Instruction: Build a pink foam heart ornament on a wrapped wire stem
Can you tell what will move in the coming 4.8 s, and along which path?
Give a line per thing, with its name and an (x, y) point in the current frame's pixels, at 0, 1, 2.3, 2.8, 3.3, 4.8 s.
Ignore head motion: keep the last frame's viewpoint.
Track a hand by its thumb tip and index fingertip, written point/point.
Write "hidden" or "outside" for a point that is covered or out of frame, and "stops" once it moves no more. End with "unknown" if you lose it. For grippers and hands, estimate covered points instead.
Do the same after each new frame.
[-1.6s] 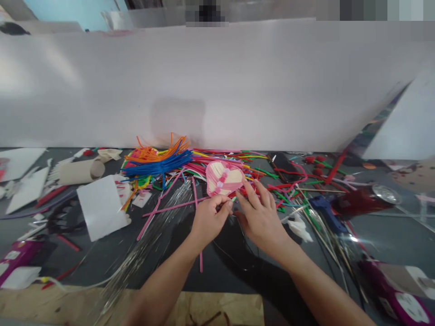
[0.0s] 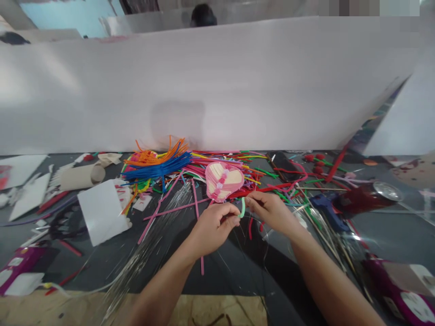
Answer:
light green pipe cleaner: (243, 207) (239, 215) (232, 253) (253, 258) (260, 263) (244, 192)
wire loop frame with green stem: (243, 258) (239, 258) (225, 270) (222, 274) (221, 274) (238, 263)
left hand: (239, 218)/(240, 221) (238, 219)/(236, 224) (224, 212)/(229, 218) (227, 217)/(233, 223) (226, 219)/(235, 224) (240, 226)/(238, 228)
right hand: (246, 199)/(248, 209) (243, 211)/(235, 209) (233, 227)/(227, 222) (243, 229)/(230, 231) (247, 227)/(234, 233) (241, 199)/(244, 207)

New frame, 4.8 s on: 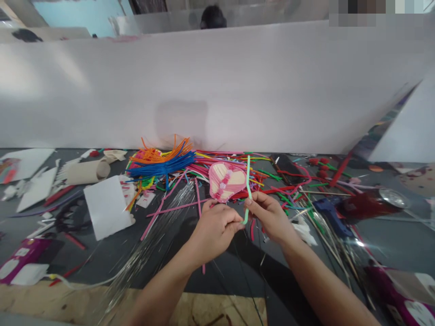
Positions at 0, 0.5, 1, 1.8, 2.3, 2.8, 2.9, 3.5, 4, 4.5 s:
light green pipe cleaner: (249, 192) (244, 196) (226, 209) (238, 237) (258, 182) (276, 180) (276, 179) (279, 177) (265, 195) (253, 185)
wire loop frame with green stem: (241, 263) (239, 263) (226, 265) (234, 268) (234, 265) (247, 244) (246, 243) (247, 241) (217, 257) (206, 245)
left hand: (244, 225)/(242, 228) (241, 225)/(250, 220) (218, 203)/(223, 205) (232, 199)/(238, 200) (231, 204)/(237, 208) (215, 188)/(220, 185) (207, 191)/(212, 190) (222, 229)/(227, 218) (204, 196)/(210, 199) (224, 187)/(223, 188)
right hand: (245, 199)/(248, 208) (242, 204)/(245, 212) (240, 209)/(241, 224) (237, 225)/(235, 223) (249, 210)/(239, 201) (256, 197)/(254, 187) (256, 196)/(255, 185) (260, 190)/(258, 181) (243, 208)/(246, 193) (232, 198)/(233, 186)

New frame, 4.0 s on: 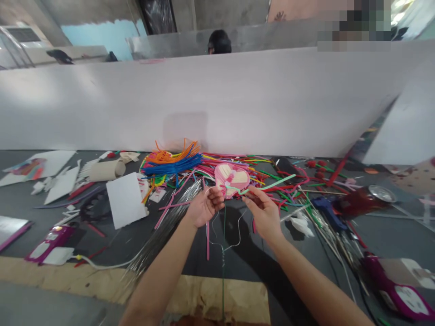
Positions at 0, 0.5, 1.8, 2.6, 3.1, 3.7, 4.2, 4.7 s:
light green pipe cleaner: (265, 187) (255, 179) (265, 177) (235, 187) (230, 188) (230, 214) (265, 193) (259, 182)
wire loop frame with green stem: (224, 240) (214, 230) (218, 234) (211, 237) (211, 231) (216, 237) stops
left hand: (212, 188)/(217, 191) (229, 181)/(228, 182) (241, 187)/(238, 188) (235, 183)/(232, 183) (233, 180)/(229, 182) (236, 188)/(234, 188) (238, 186)/(233, 185) (241, 186)/(237, 187)
right hand: (246, 198)/(248, 187) (237, 190)/(237, 180) (250, 187)/(245, 186) (237, 192)/(234, 195) (235, 196)/(232, 200) (229, 201)/(227, 203) (245, 189)/(241, 188) (248, 180)/(246, 186)

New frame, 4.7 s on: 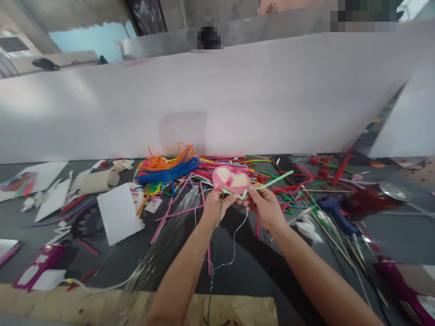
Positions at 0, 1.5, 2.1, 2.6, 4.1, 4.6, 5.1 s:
light green pipe cleaner: (260, 188) (227, 198) (238, 227) (262, 200) (236, 174) (232, 192) (231, 194)
wire loop frame with green stem: (214, 255) (209, 251) (213, 254) (210, 254) (201, 245) (196, 247) (202, 251)
left hand: (240, 194)/(236, 194) (231, 191)/(227, 191) (233, 198)/(230, 196) (235, 195)/(229, 193) (227, 189)/(222, 187) (232, 192)/(227, 189) (232, 192)/(227, 191)
right hand: (248, 186)/(246, 193) (234, 205)/(236, 216) (229, 210)/(229, 215) (248, 195)/(245, 195) (246, 200)/(235, 194) (240, 200)/(231, 190) (235, 204)/(230, 198)

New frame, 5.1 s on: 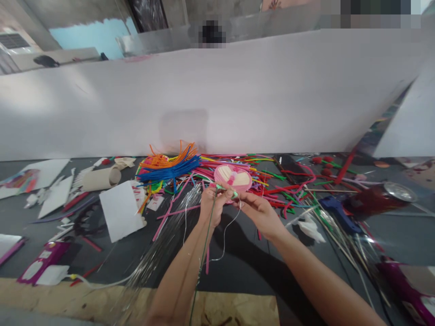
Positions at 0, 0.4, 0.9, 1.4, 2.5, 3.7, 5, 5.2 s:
light green pipe cleaner: (234, 193) (227, 204) (221, 207) (214, 201) (153, 195) (223, 215) (253, 174) (246, 179)
wire loop frame with green stem: (204, 249) (211, 250) (215, 247) (209, 253) (106, 268) (230, 240) (237, 240) (237, 241)
left hand: (235, 191)/(229, 189) (237, 191)/(230, 190) (238, 194)/(232, 193) (225, 186)/(218, 187) (150, 177)/(140, 177) (236, 190)/(231, 189) (240, 188)/(232, 188) (239, 186)/(232, 187)
right hand: (238, 202)/(232, 196) (239, 203)/(234, 202) (241, 205)/(234, 206) outside (226, 234)/(224, 238) (238, 199)/(232, 200) (243, 185)/(246, 190) (244, 182)/(247, 186)

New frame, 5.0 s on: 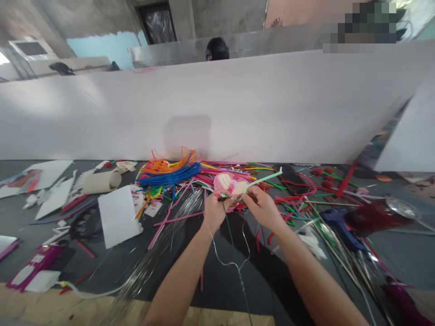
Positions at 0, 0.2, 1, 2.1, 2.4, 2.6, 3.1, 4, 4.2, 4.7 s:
light green pipe cleaner: (253, 184) (246, 188) (275, 176) (243, 200) (239, 187) (236, 202) (237, 208) (235, 221) (233, 206) (243, 204)
wire loop frame with green stem: (235, 252) (235, 254) (251, 238) (248, 238) (246, 240) (245, 240) (243, 242) (234, 241) (234, 241) (239, 254)
left hand: (239, 198)/(231, 197) (238, 196)/(231, 196) (222, 172)/(227, 172) (239, 205)/(242, 210) (234, 203)/(236, 207) (234, 204)/(236, 208) (231, 201)/(232, 205) (228, 199)/(230, 206) (228, 200)/(229, 206) (235, 209)/(238, 213)
right hand: (242, 195)/(245, 200) (243, 191)/(246, 196) (264, 181)/(264, 185) (243, 197)/(244, 208) (245, 197)/(240, 188) (241, 202)/(234, 199) (238, 213)/(233, 214) (236, 213)/(231, 210) (237, 212)/(234, 213) (247, 196)/(245, 203)

